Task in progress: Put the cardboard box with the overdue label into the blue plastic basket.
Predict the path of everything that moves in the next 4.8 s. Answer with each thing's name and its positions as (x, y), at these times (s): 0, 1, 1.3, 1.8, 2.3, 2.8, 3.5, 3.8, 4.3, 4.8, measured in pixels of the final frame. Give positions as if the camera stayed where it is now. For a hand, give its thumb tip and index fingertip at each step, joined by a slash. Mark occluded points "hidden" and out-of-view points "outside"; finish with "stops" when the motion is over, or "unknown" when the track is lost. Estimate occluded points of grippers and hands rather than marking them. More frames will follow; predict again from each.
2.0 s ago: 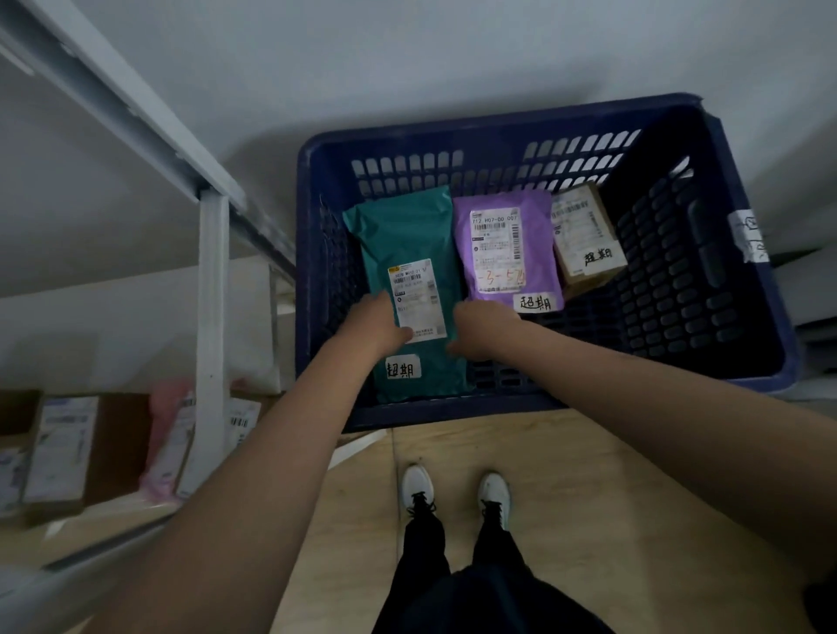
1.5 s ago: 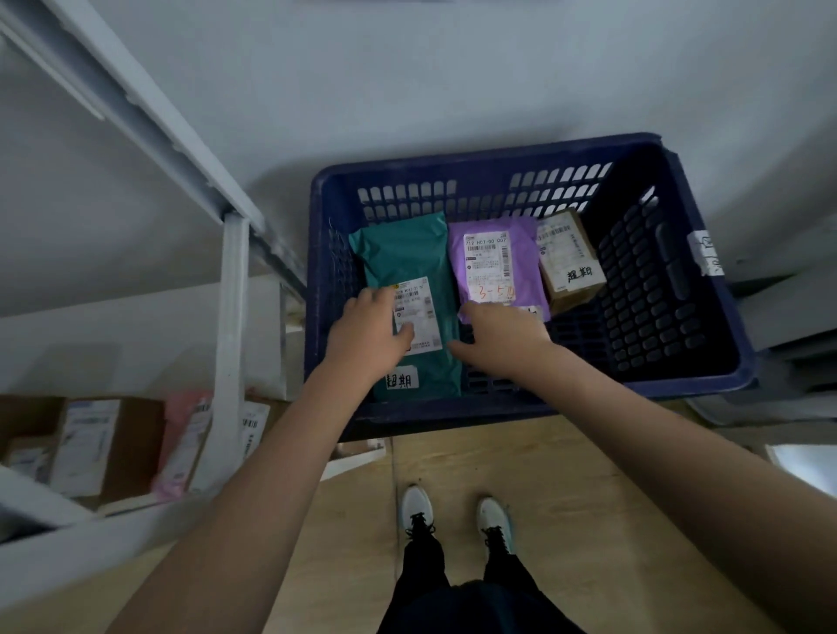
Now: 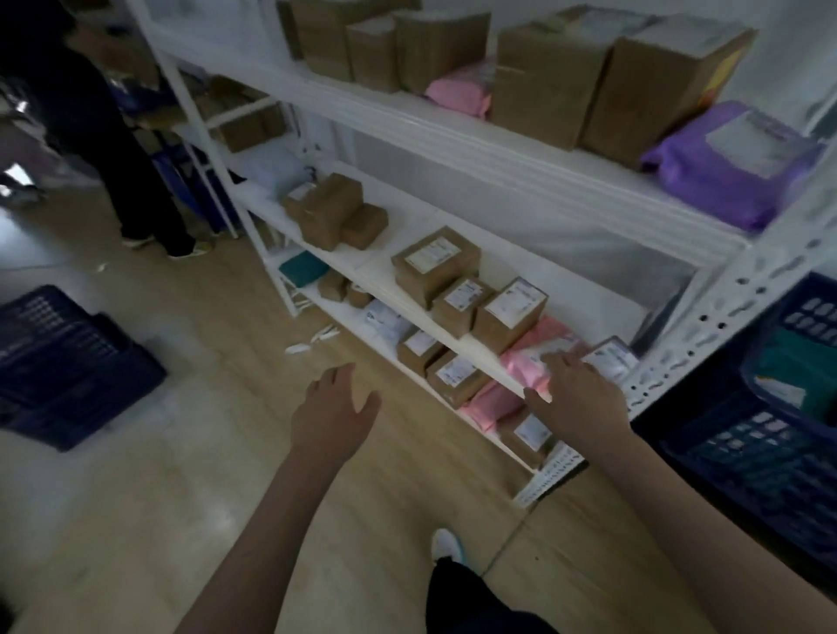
small flat cardboard box with blue-outlined overdue label: (365, 225) (365, 225) (365, 225) (365, 225) (370, 231) (362, 231) (360, 234) (359, 231) (367, 244) (373, 227)
left hand: (377, 388)/(352, 361) (328, 231)/(328, 217) (330, 250)/(336, 236) (328, 250)/(331, 232) (345, 248)/(349, 239) (337, 252)/(342, 249) (335, 241)/(348, 219) (333, 243)/(342, 218) (338, 254)/(349, 246) (344, 239)/(351, 230)
right hand: (527, 389)/(542, 368) (354, 230)/(371, 226) (342, 244)/(357, 246) (346, 242)/(363, 240) (349, 248)/(371, 245) (341, 243)/(358, 232) (343, 261)/(359, 257) (344, 258)/(358, 257) (349, 261)/(369, 256) (353, 247)/(377, 230)

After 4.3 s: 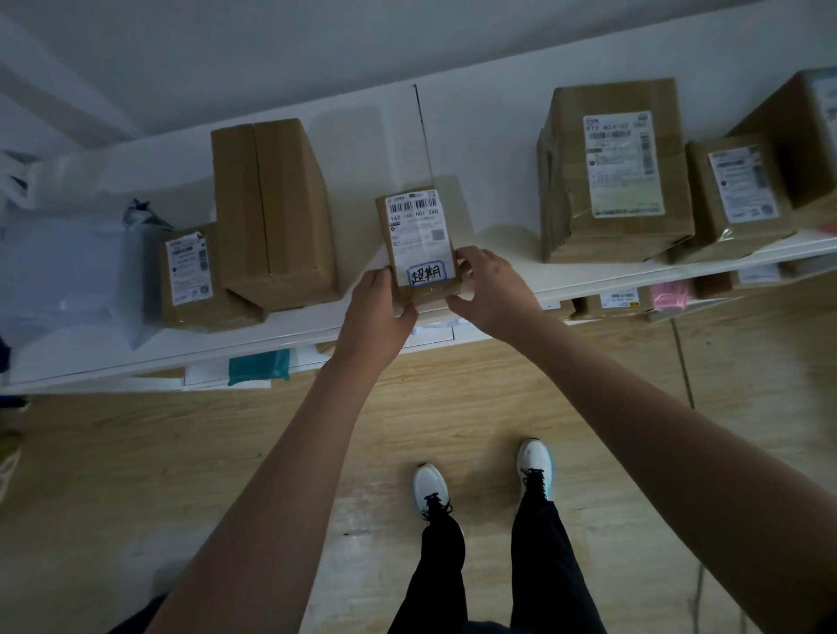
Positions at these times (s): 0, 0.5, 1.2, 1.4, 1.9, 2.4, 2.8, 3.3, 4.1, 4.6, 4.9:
small flat cardboard box with blue-outlined overdue label: (418, 244) (423, 209) (412, 191) (552, 192) hidden hidden hidden outside outside outside outside
left hand: (409, 307)/(403, 276) (420, 281)/(401, 251) (381, 334)/(351, 235) (471, 347)/(447, 215) outside unknown
right hand: (447, 301)/(456, 262) (450, 277)/(461, 209) (453, 331)/(498, 205) (564, 355)/(645, 223) unknown

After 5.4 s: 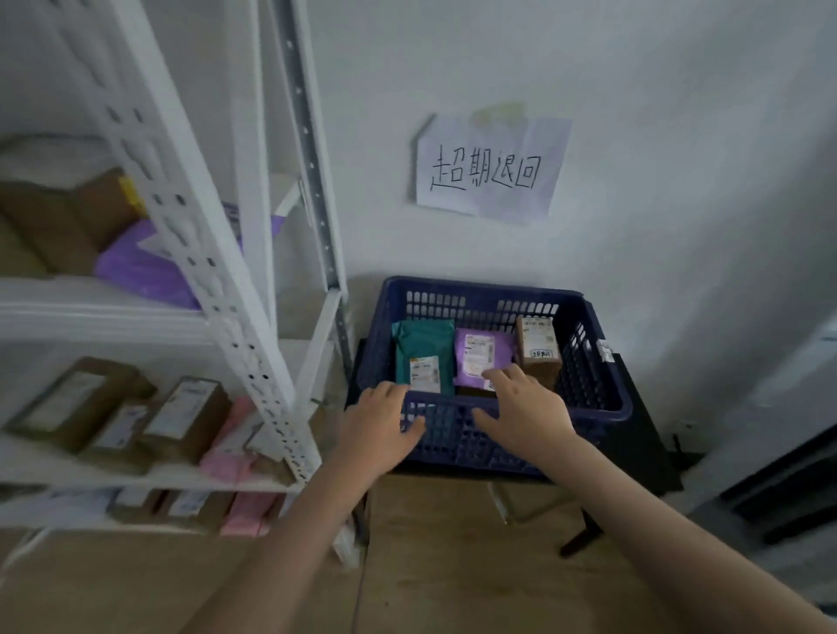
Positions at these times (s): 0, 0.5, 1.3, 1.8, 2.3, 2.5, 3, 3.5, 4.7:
left hand: (424, 411)/(409, 380) (92, 568)/(81, 532) outside outside outside outside outside outside outside
right hand: (471, 404)/(483, 371) (146, 530)/(175, 478) outside outside outside outside outside outside outside

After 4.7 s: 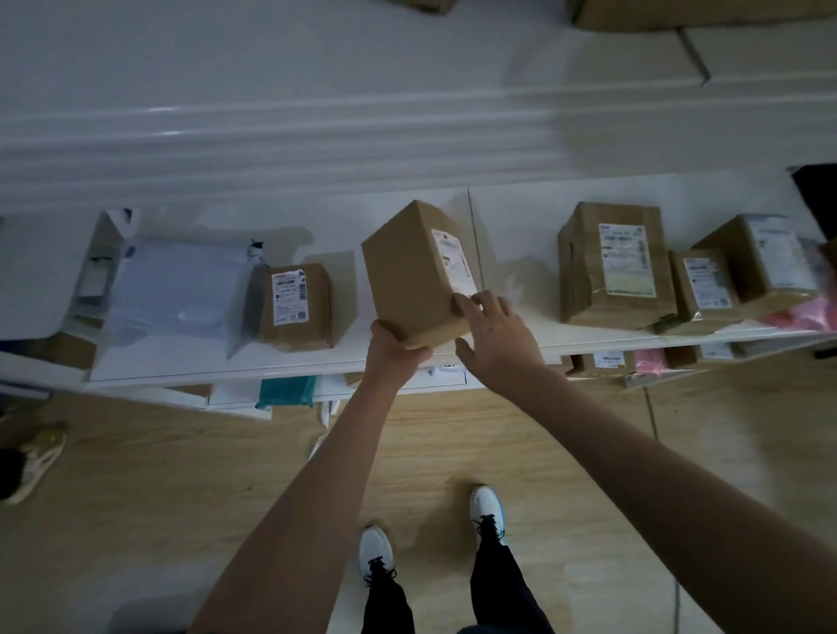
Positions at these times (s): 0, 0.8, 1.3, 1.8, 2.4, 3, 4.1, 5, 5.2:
long taped cardboard box with overdue label: (418, 275) (383, 272) (390, 262) (623, 364) outside outside outside outside outside
left hand: (431, 349)/(392, 327) (387, 343)/(367, 304) (378, 353)/(352, 293) (581, 477)/(578, 398) outside outside outside outside outside
right hand: (459, 338)/(459, 298) (408, 332)/(415, 289) (415, 347)/(433, 282) (637, 488)/(675, 435) outside outside outside outside outside

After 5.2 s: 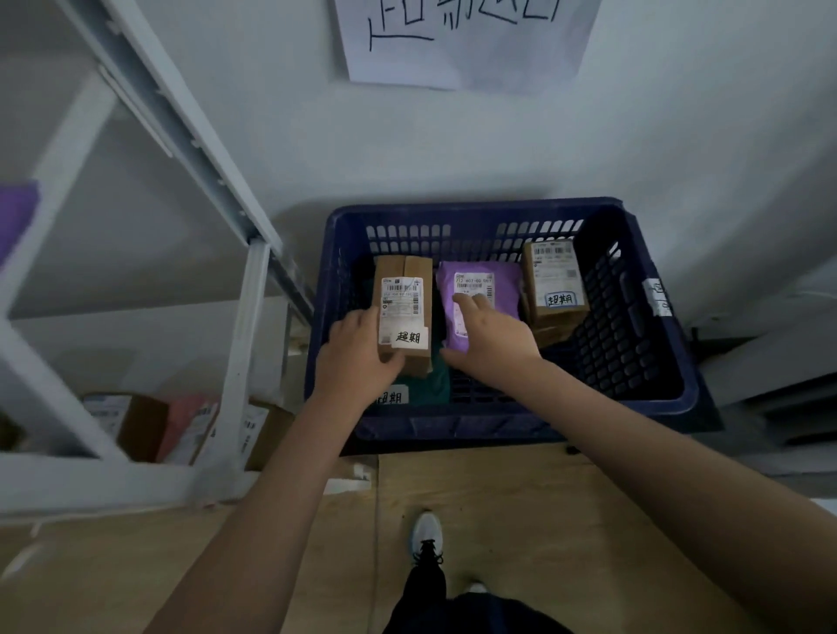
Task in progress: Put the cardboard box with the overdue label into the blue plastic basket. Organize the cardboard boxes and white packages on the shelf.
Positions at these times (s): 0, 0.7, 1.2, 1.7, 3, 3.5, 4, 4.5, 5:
left hand: (402, 356)/(383, 316) (327, 537)/(275, 482) outside outside outside outside outside outside outside
right hand: (438, 349)/(456, 296) (356, 524)/(361, 446) outside outside outside outside outside outside outside

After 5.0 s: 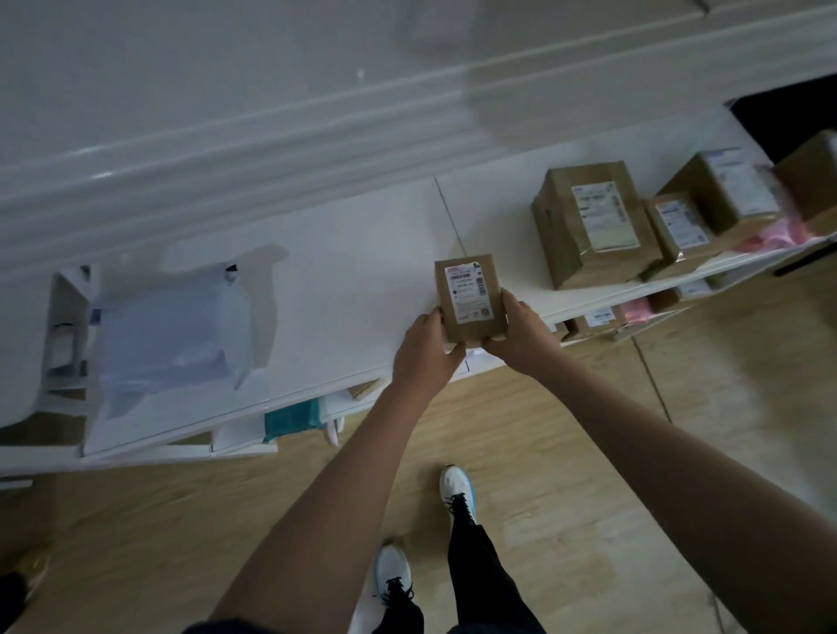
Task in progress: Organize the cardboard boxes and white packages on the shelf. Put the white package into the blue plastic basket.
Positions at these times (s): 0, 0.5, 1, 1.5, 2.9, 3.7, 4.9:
small cardboard box with white shipping label: (469, 298) (488, 288) stops
white mailer package: (170, 335) (170, 335) (170, 335) (182, 331) (236, 327) (232, 329) (234, 316)
left hand: (464, 344)/(450, 317) (439, 342)/(422, 309) (151, 404)/(153, 392) (149, 390)/(141, 373) (264, 382)/(262, 373) (233, 408)/(213, 374) (196, 406)/(170, 362)
right hand: (481, 343)/(491, 301) (507, 335)/(517, 280) (263, 391)/(286, 336) (239, 376)/(257, 346) (288, 380)/(261, 320) (291, 378)/(290, 314) (309, 387)/(336, 314)

